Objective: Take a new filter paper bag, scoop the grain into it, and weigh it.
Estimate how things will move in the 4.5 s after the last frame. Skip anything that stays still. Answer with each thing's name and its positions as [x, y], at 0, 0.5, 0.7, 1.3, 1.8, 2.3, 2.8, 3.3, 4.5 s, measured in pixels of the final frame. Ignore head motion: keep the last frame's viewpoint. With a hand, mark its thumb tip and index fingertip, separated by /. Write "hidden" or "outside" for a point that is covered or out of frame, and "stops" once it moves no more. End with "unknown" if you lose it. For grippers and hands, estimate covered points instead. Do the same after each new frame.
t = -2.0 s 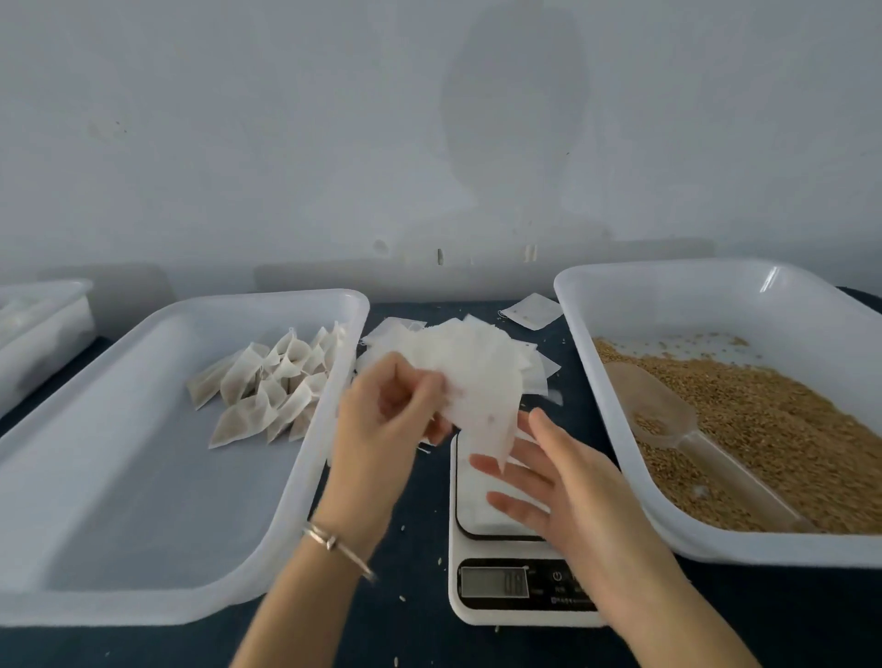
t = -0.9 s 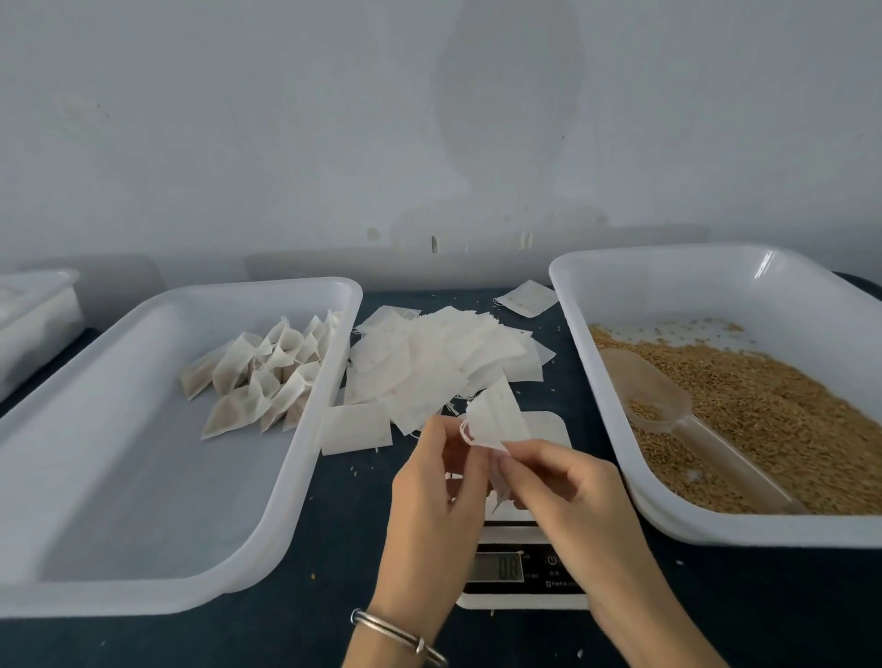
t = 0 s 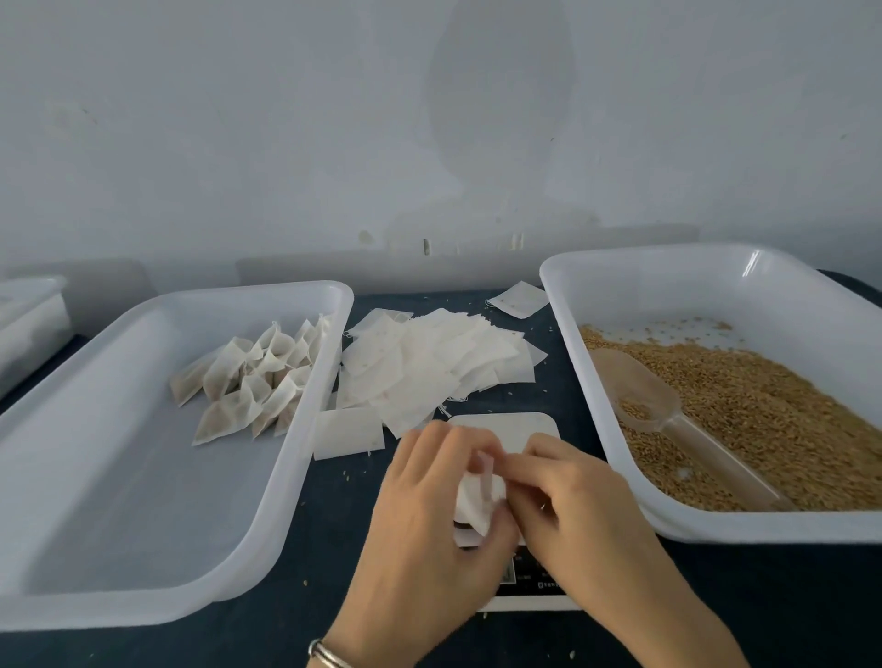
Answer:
white filter paper bag: [478, 499] [512, 501] [506, 470] [491, 440] [483, 436] [487, 440] [495, 446] [491, 443] [510, 448]
clear plastic scoop: [670, 419] [670, 419] [670, 419] [752, 370] [695, 421] [708, 397] [600, 396] [584, 392] [580, 390]
left hand: [509, 505]/[511, 453] [546, 527]/[529, 456] [517, 501]/[513, 452] [506, 463]/[491, 416] [493, 466]/[492, 438] [513, 470]/[503, 433] [516, 463]/[505, 417] [513, 467]/[497, 416] [527, 463]/[514, 422]
right hand: [497, 473]/[455, 460] [509, 457]/[464, 466] [538, 442]/[506, 443] [853, 369]/[800, 374] [750, 440]/[706, 427] [780, 448]/[736, 402] [686, 419]/[635, 391] [662, 394]/[599, 381] [651, 361]/[588, 348]

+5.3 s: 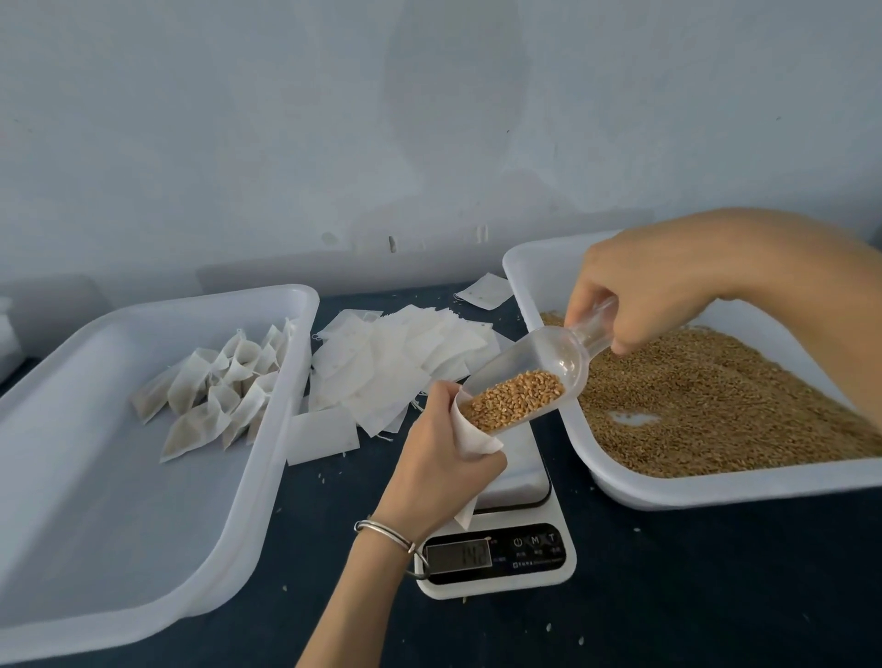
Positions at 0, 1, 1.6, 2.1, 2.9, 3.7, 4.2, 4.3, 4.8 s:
white filter paper bag: [473, 438] [465, 440] [463, 436] [446, 408] [490, 430] [490, 430] [490, 430] [490, 430] [517, 401]
clear plastic scoop: [537, 375] [546, 366] [553, 370] [575, 346] [612, 327] [626, 318] [641, 348] [625, 360] [621, 367]
left hand: [494, 451]/[477, 407] [491, 450]/[473, 410] [489, 449]/[473, 410] [470, 412]/[457, 392] [420, 368]/[412, 341] [371, 387]/[375, 380] [484, 397]/[473, 387] [522, 413]/[503, 384] [516, 433]/[516, 417]
right hand: [603, 340]/[548, 334] [618, 336]/[557, 327] [629, 371]/[575, 357] [640, 377]/[613, 346] [675, 366]/[653, 309] [674, 367]/[663, 317] [651, 378]/[656, 333] [627, 383]/[644, 325] [604, 348]/[598, 291]

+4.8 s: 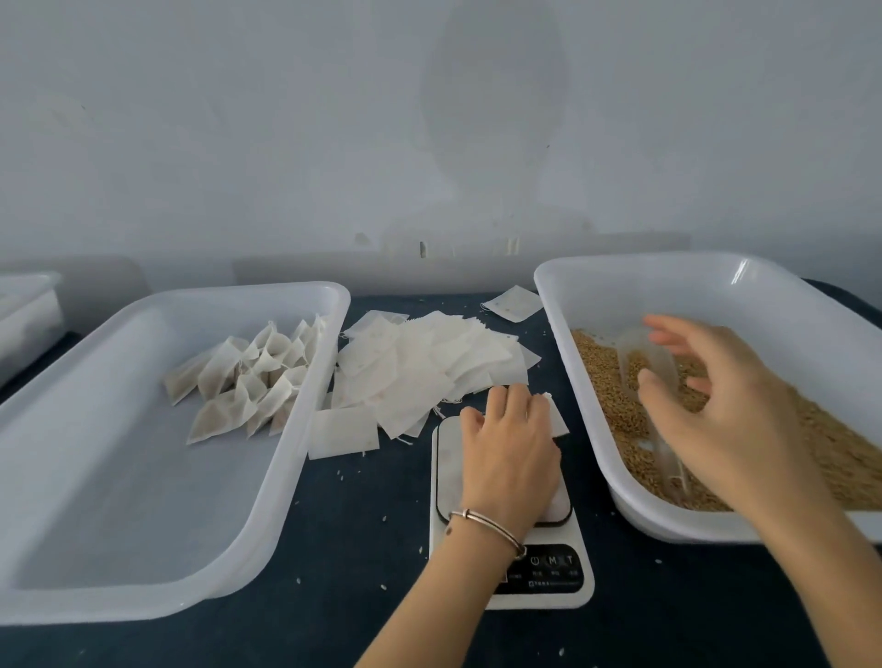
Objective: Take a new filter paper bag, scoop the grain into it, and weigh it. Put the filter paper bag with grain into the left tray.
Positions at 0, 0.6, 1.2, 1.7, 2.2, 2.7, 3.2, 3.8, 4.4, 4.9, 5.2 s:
white filter paper bag: [551, 417] [211, 331] [233, 384] [272, 395] [253, 401] [279, 401] [259, 409] stops
white filter paper bag: [343, 431] [343, 431] hidden hidden [337, 467] [338, 460] [481, 393] [480, 455] [476, 457] [471, 458] [476, 466]
left hand: [540, 449]/[541, 432] [171, 310]/[163, 316] [236, 393]/[220, 376] [266, 400]/[252, 384] [267, 369]/[247, 381] [308, 417]/[310, 380] [402, 418]/[390, 386] [462, 452]/[464, 475] [458, 455]/[497, 466] [473, 459]/[487, 473] [484, 489]/[472, 514]
right hand: [641, 372]/[639, 313] [350, 375]/[334, 356] [274, 452]/[203, 432] [285, 463]/[261, 474] [352, 448]/[346, 418] [363, 487]/[355, 478] [503, 380]/[478, 369] [504, 427]/[503, 396] [483, 452]/[451, 436] [466, 466]/[450, 452] [494, 461]/[486, 458]

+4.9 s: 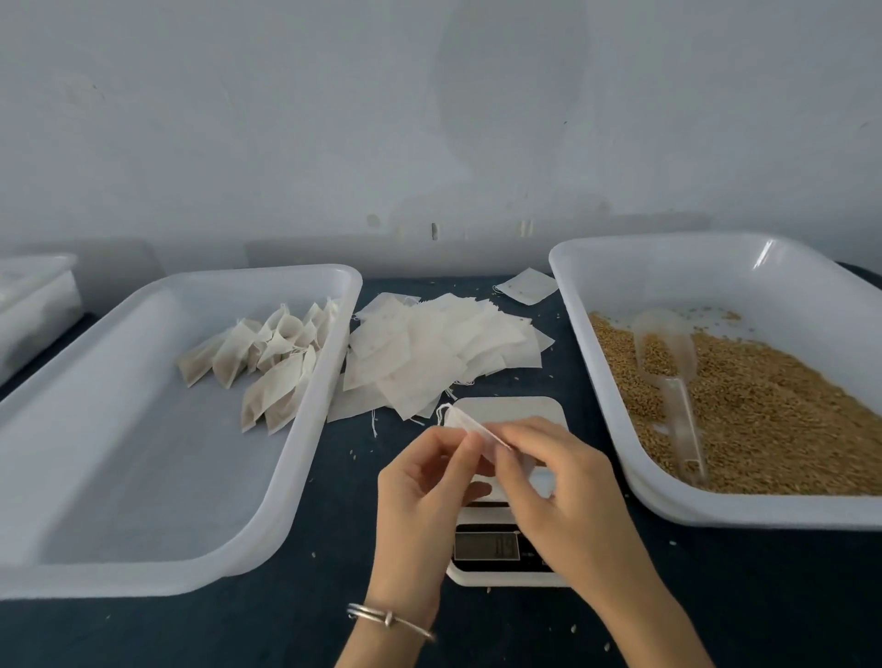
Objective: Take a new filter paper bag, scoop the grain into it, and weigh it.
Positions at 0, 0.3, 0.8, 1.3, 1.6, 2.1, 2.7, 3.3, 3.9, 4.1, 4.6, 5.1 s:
white filter paper bag: [485, 438] [490, 446] [502, 474] [517, 512] [496, 480] [472, 446] [468, 438] [478, 426] [501, 429] [501, 431] [496, 433] [493, 436]
clear plastic scoop: [671, 377] [671, 377] [671, 377] [671, 377] [671, 377] [674, 360] [695, 392] [731, 335] [630, 383] [623, 378] [613, 370] [601, 367]
left hand: [488, 438]/[502, 453] [498, 468]/[487, 492] [537, 511]/[510, 408] [516, 527]/[523, 467] [520, 489]/[513, 470] [516, 458]/[491, 433] [514, 455]/[484, 424] [512, 438]/[495, 410] [529, 450]/[512, 412] [530, 450]/[511, 405] [519, 450]/[505, 419] [517, 451]/[509, 415]
right hand: [480, 445]/[464, 431] [508, 440]/[500, 437] [503, 459]/[534, 466] [510, 493]/[508, 522] [553, 449]/[515, 446] [677, 387]/[703, 396] [737, 416]/[711, 403] [805, 370]/[767, 352] [724, 382]/[657, 360] [694, 373]/[645, 353] [678, 358]/[629, 340] [667, 357]/[630, 349]

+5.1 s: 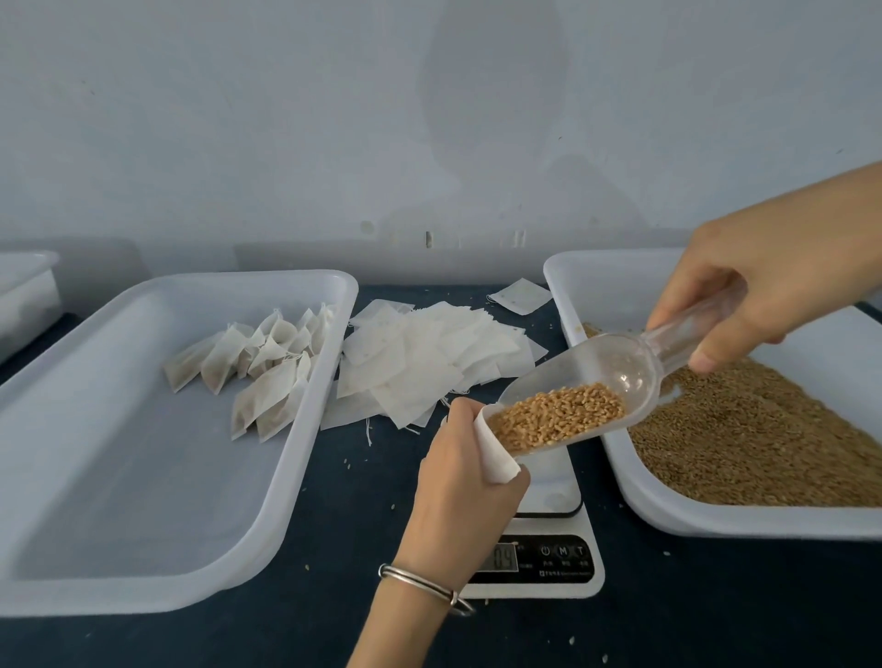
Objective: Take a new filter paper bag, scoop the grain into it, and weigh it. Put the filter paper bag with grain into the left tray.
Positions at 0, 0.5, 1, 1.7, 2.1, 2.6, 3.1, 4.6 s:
white filter paper bag: [495, 446] [496, 448] [492, 445] [535, 430] [535, 453] [535, 453] [535, 453] [230, 369]
clear plastic scoop: [606, 380] [609, 381] [616, 386] [682, 322] [660, 362] [657, 408] stops
left hand: [518, 462]/[511, 425] [521, 461]/[514, 428] [520, 459]/[518, 430] [528, 418]/[564, 396] [487, 364]/[474, 333] [325, 444]/[355, 465] [371, 433]/[404, 458] [217, 357]/[226, 352]
right hand: [672, 371]/[634, 363] [674, 371]/[629, 362] [686, 381]/[641, 364] [692, 373]/[681, 354] [672, 394]/[671, 394] [699, 393]/[680, 372] [679, 412]/[671, 398] [425, 379]/[415, 374]

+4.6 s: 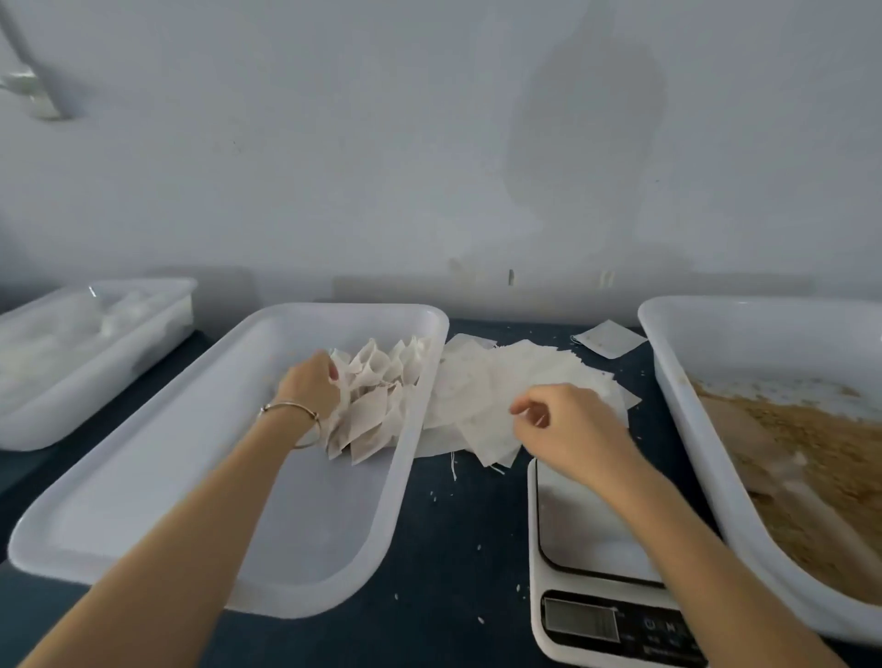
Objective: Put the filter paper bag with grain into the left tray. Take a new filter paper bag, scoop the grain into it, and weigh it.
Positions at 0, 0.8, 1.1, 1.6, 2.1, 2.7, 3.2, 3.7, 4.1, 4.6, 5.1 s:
white filter paper bag: [335, 393] [342, 410] stops
white filter paper bag: [489, 432] [505, 417] [513, 424] [505, 395] [515, 442] [556, 473] [572, 455] [616, 530] [604, 533] [611, 538] [609, 486]
left hand: [323, 380]/[329, 376] [484, 447]/[489, 427] [506, 428]/[501, 420] [489, 410]/[504, 430] [540, 468]/[566, 474] [585, 491]/[605, 509] [584, 520]/[604, 486] [601, 547]/[607, 459] [569, 543]/[600, 506] [590, 554]/[611, 516] [627, 503]/[621, 469]
right hand: [519, 420]/[508, 413] [513, 425]/[511, 435] [522, 396]/[512, 400] [527, 395]/[542, 349] [523, 446]/[512, 441] [576, 480]/[557, 456] [607, 487]/[606, 469] [609, 504]/[616, 498] [595, 510]/[604, 518] [593, 525]/[597, 561] [752, 404]/[731, 414]

